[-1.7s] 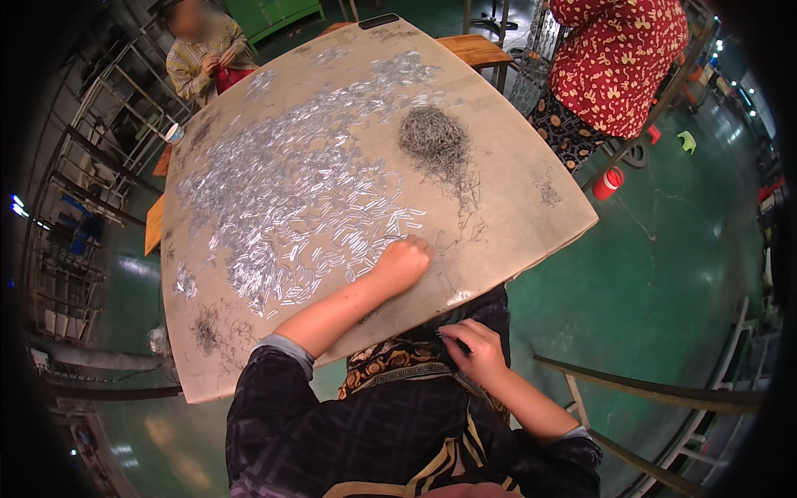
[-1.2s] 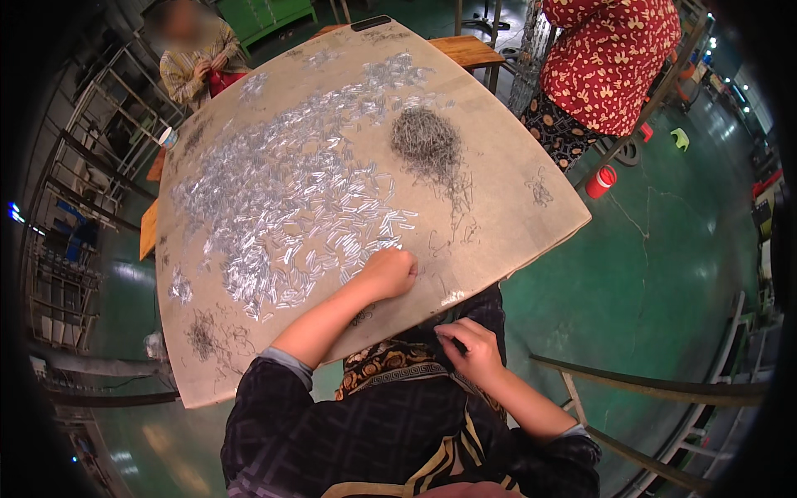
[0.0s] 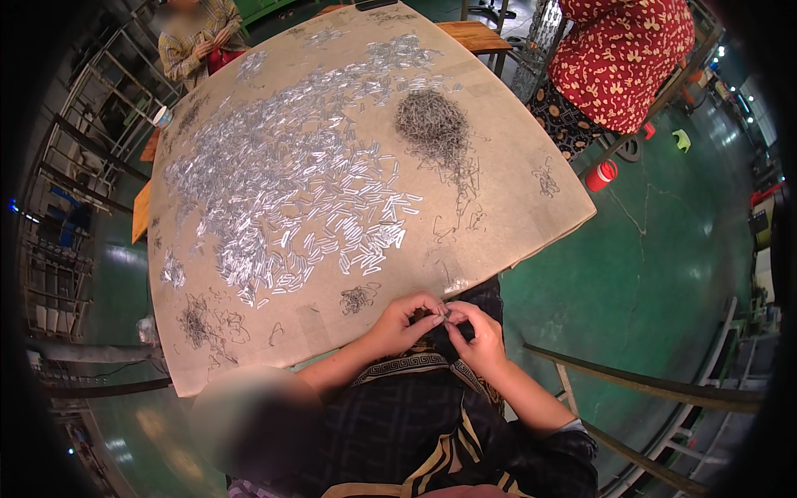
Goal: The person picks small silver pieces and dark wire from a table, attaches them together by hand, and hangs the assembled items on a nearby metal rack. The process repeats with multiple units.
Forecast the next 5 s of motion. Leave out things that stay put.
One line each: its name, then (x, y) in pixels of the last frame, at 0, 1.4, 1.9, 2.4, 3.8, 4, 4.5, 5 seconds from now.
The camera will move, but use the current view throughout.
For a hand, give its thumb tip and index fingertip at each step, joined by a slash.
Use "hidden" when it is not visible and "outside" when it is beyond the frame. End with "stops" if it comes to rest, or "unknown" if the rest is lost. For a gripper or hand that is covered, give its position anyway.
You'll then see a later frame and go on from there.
small bunch of silver pieces and wire hooks: (445, 315) hidden hidden (456, 296) (451, 315) stops
left hand: (436, 320)/(438, 316) (443, 327)/(443, 323) (438, 324)/(440, 320) (447, 321)/(448, 315) (420, 272)/(417, 245) (428, 248)/(428, 242) (439, 234)/(437, 231) (442, 227)/(440, 224)
right hand: (448, 325)/(450, 305) (412, 247)/(413, 239) (415, 245)/(412, 235) (461, 298)/(459, 291) (458, 319)/(457, 314) (458, 320)/(457, 315) stops

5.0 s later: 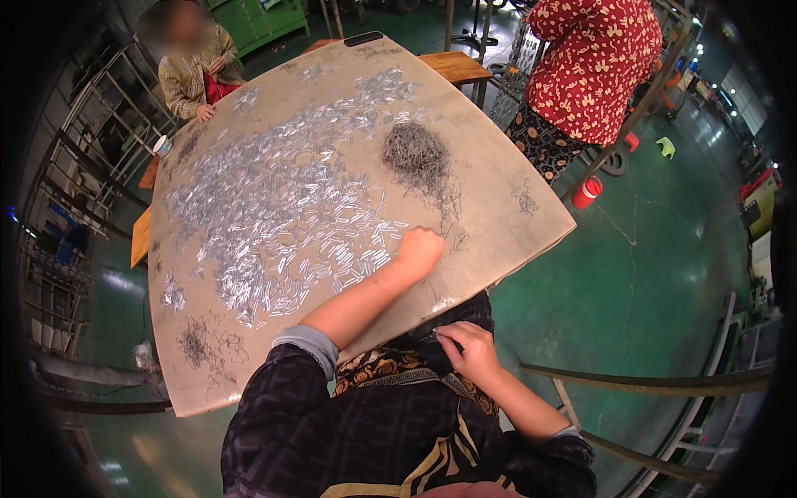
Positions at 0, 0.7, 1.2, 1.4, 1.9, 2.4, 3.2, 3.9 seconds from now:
small oblong silver piece: hidden (415, 265) (415, 265) (415, 265) (411, 266) (419, 267) (446, 321) hidden
left hand: (429, 250)/(426, 248) (432, 329)/(430, 326) (435, 329)/(434, 325) (437, 330)/(437, 325) (439, 342)/(439, 337) (439, 342)/(439, 337) (439, 337)/(437, 332) (420, 275)/(417, 270)
right hand: (441, 337)/(441, 332) (445, 332)/(445, 328) (447, 333)/(446, 329) (446, 334)/(449, 332) (416, 277)/(421, 272) (428, 273)/(430, 271) (451, 329)/(450, 324) (448, 334)/(450, 330)

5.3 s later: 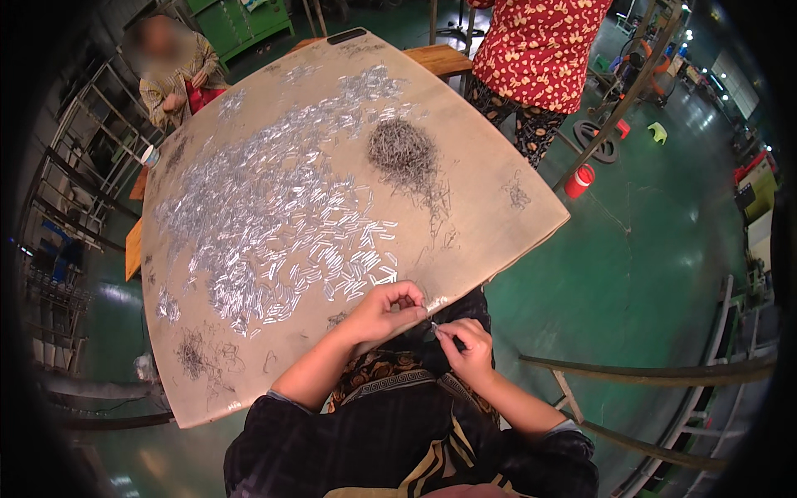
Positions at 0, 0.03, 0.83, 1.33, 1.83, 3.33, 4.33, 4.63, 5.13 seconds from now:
small oblong silver piece: (394, 279) (394, 279) (394, 279) (395, 276) (396, 274) (423, 309) hidden hidden hidden
left hand: (422, 313)/(420, 308) (422, 318)/(420, 313) (421, 340)/(418, 337) (420, 344)/(418, 340) (423, 345)/(418, 341) (428, 326)/(423, 319) (402, 296)/(387, 263) (408, 277)/(408, 267) (427, 255)/(424, 255)
right hand: (440, 333)/(441, 330) (439, 333)/(441, 330) (421, 303)/(424, 298) (395, 280)/(398, 277) (403, 285)/(402, 282) (438, 318)/(435, 310) (439, 328)/(437, 323) stops

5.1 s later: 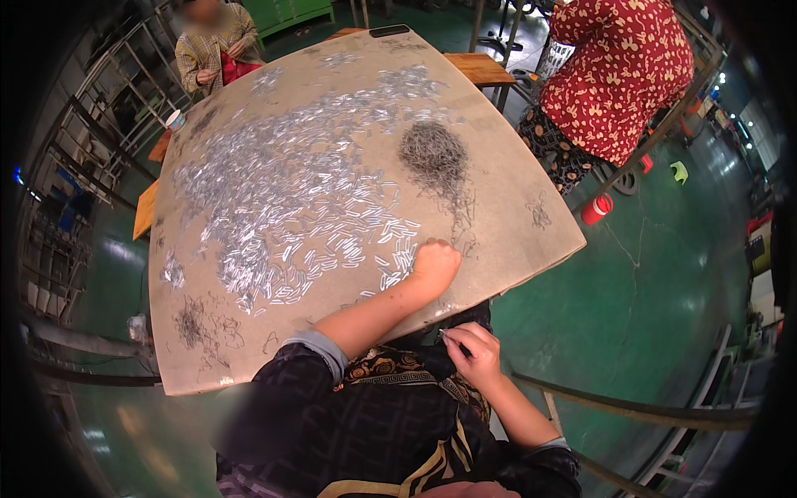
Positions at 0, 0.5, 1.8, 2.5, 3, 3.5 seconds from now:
left hand: (445, 261)/(442, 261) (437, 282)/(435, 281) (434, 342)/(433, 337) (430, 336)/(429, 331) (436, 333)/(431, 325) (409, 319)/(408, 312)
right hand: (448, 338)/(448, 332) (454, 336)/(454, 331) (434, 294)/(434, 287) (435, 288)/(435, 283) (447, 324)/(447, 320) (447, 329)/(447, 323)

